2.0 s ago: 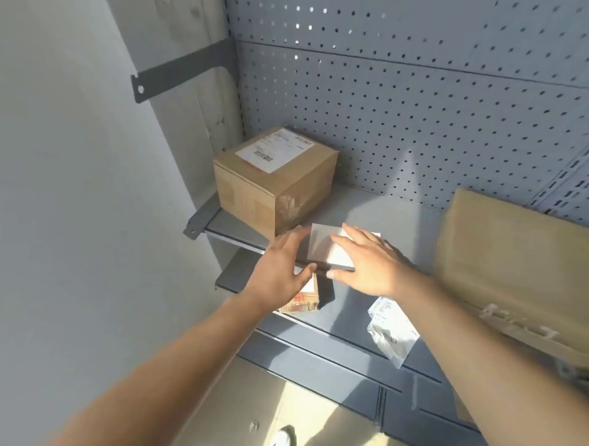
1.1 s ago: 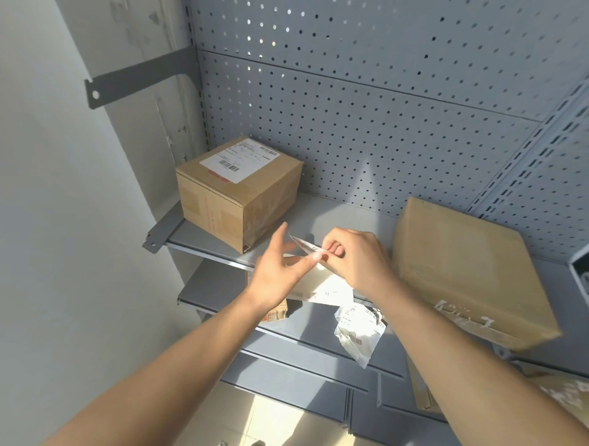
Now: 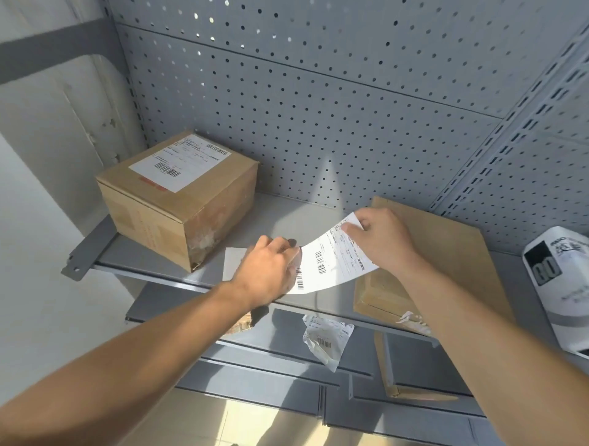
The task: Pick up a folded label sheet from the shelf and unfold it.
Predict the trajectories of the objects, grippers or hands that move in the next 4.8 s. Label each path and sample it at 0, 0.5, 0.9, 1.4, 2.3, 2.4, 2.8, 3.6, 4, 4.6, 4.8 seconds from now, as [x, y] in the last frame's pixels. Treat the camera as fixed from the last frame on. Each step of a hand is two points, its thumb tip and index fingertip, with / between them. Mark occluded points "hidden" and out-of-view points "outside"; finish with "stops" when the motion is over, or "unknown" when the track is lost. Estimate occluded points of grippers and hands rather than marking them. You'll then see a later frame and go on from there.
white printed shipping label: [331, 257] [340, 259] [337, 261] [337, 264] [341, 268] [342, 270] [350, 270] [396, 280] [403, 253] [371, 118] [385, 99]
white printed shipping label: [253, 269] [260, 268] [259, 270] [260, 270] [261, 271] [261, 271] [260, 272] [297, 298] stops
left hand: [294, 264]/[295, 248] [294, 279]/[292, 255] [289, 275]/[294, 249] [289, 275]/[294, 252] [292, 277]/[293, 254] [293, 278]/[294, 258] [293, 275]/[291, 259] [320, 200]/[345, 222] [344, 239]/[345, 251] [322, 150]/[323, 161] [331, 136]/[334, 151]
right hand: [347, 223]/[349, 233] [356, 225]/[360, 238] [357, 229]/[358, 244] [358, 235]/[363, 250] [370, 240]/[371, 254] [372, 241]/[374, 257] [387, 245]/[385, 260] [419, 226]/[419, 232] [420, 185]/[423, 199] [448, 180]/[430, 181] [434, 205]/[424, 211]

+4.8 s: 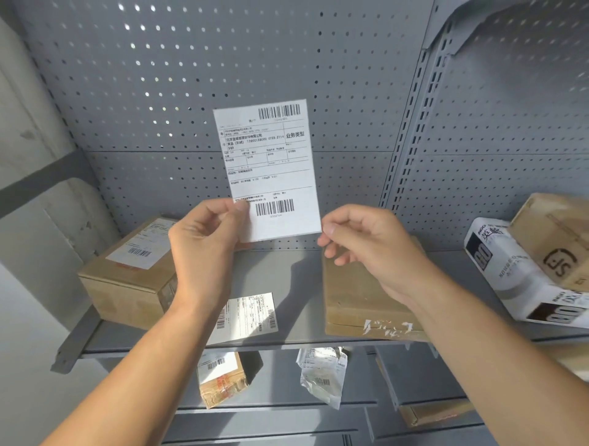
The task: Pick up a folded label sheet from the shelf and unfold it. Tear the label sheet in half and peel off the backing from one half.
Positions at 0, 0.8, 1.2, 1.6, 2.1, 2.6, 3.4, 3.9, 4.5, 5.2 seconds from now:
white printed shipping label: [268, 171] [276, 172] [316, 251] [312, 212] [312, 189] [313, 208] [298, 206] [284, 210] [274, 217] [276, 224]
blank white label backing paper: hidden hidden hidden hidden hidden [333, 223] [335, 209] [337, 213] [344, 216] [372, 221]
left hand: [241, 201]/[245, 210] [247, 202]/[250, 205] [256, 205]/[270, 197] [336, 207]/[325, 196] [322, 209]/[321, 218] [294, 207]/[296, 224] [248, 201]/[256, 220] [232, 202]/[240, 215] [218, 209]/[227, 219] [215, 215]/[222, 225]
right hand: [327, 228]/[321, 234] [326, 232]/[325, 238] [337, 219]/[334, 225] [330, 208]/[333, 216] [339, 218]/[337, 225] [351, 222]/[345, 227] [360, 212]/[359, 218] [369, 213]/[372, 215] [385, 213]/[390, 213] [421, 218]/[429, 215]

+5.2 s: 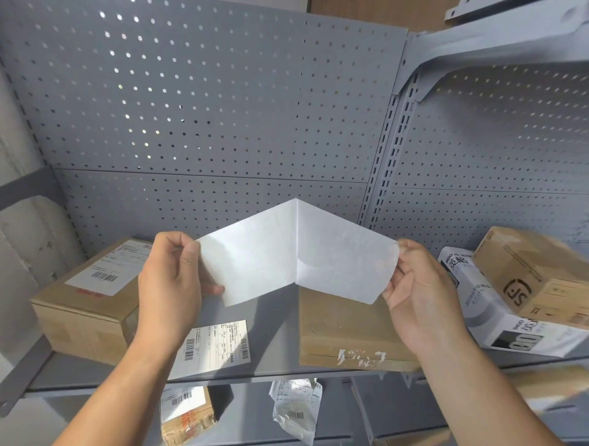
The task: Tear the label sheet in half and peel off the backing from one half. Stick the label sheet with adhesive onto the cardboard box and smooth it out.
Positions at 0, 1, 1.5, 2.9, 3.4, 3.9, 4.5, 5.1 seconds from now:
white printed shipping label: [251, 253] [244, 264] [342, 269] [381, 239] [363, 254] [341, 240] [334, 209] [350, 217]
blank white label backing paper: [345, 253] [398, 285] [427, 291] [429, 280] stops
left hand: [189, 242]/[196, 253] [202, 251]/[213, 261] [314, 246]/[321, 257] [350, 233]/[354, 241] [340, 235]/[342, 242] [314, 224]/[315, 236] [313, 214]/[319, 215] [326, 213]/[329, 217]
right hand: [391, 251]/[398, 249] [411, 270]/[417, 264] [445, 277]/[445, 271] [433, 255]/[432, 243] [364, 220]/[353, 216] [351, 212]/[344, 217] [372, 208]/[361, 203] [378, 225]/[380, 208]

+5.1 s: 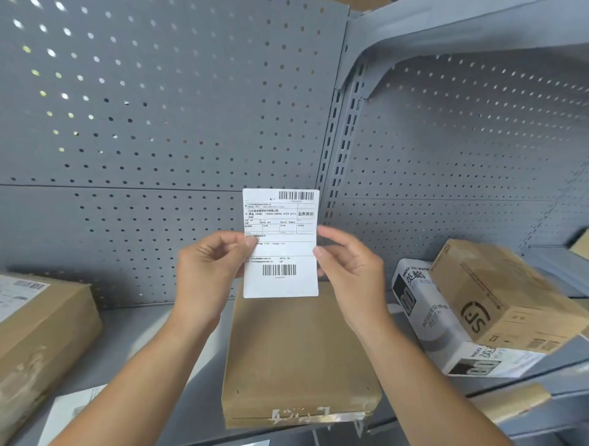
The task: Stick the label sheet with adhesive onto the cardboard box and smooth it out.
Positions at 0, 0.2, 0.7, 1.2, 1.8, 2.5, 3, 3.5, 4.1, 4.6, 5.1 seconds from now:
white printed shipping label: [281, 243] [287, 249] [304, 280] [306, 306] [307, 321] [305, 329] stops
left hand: [250, 240]/[254, 244] [258, 249]/[261, 250] [271, 291]/[269, 267] [279, 321]/[278, 310] [285, 328]/[280, 318] [277, 342]/[278, 324] [279, 349]/[280, 325] [287, 354]/[282, 329] [300, 350]/[281, 311] [296, 351]/[280, 319] [280, 348]/[281, 315]
right hand: [317, 251]/[319, 232] [319, 261]/[320, 247] [330, 288]/[332, 268] [332, 312]/[333, 293] [331, 326]/[331, 309] [329, 332]/[327, 316] [327, 335]/[328, 316] [327, 335]/[326, 319] [311, 351]/[334, 326] [322, 351]/[331, 328] [328, 344]/[335, 326]

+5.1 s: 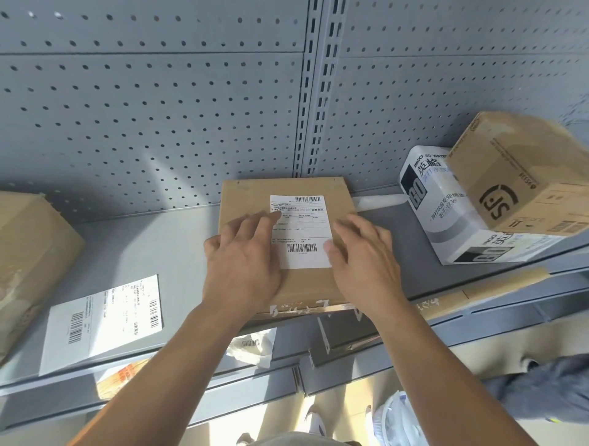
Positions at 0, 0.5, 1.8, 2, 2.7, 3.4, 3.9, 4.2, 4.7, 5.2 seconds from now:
left hand: [274, 248]/[273, 214] [281, 243]/[271, 214] [263, 223]/[267, 202] [292, 229]/[268, 204] [261, 223]/[271, 201] [287, 209]/[270, 192] [290, 208]/[271, 189] [294, 211]/[269, 188] [274, 206]/[268, 187] [297, 190]/[265, 177]
right hand: [327, 241]/[335, 222] [324, 242]/[339, 220] [331, 222]/[341, 201] [296, 233]/[337, 203] [332, 221]/[338, 199] [321, 206]/[329, 190] [301, 210]/[329, 189] [311, 209]/[326, 191] [328, 204]/[338, 178] [297, 196]/[331, 177]

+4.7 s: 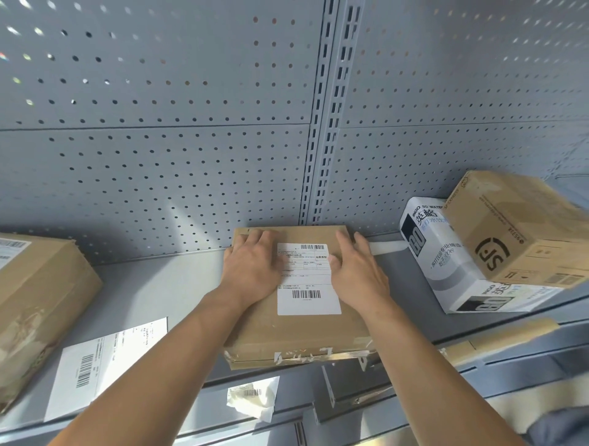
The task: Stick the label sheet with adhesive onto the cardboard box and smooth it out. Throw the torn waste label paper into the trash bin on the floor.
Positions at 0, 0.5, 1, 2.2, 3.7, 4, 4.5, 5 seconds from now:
blank white label backing paper: [387, 246] [387, 246] [387, 246] [387, 246] [387, 246] [380, 258] [386, 259] outside
left hand: [281, 253]/[276, 235] [303, 239]/[273, 226] [281, 233]/[276, 228] [274, 235]/[276, 230] [326, 252]/[322, 227] [299, 262]/[301, 235] [307, 288]/[316, 254] [455, 366]/[467, 334]
right hand: [332, 252]/[341, 228] [302, 244]/[334, 226] [326, 238]/[329, 235] [329, 239]/[332, 236] [379, 271]/[368, 234] [373, 266]/[368, 250] [398, 256]/[397, 248] [529, 386]/[525, 341]

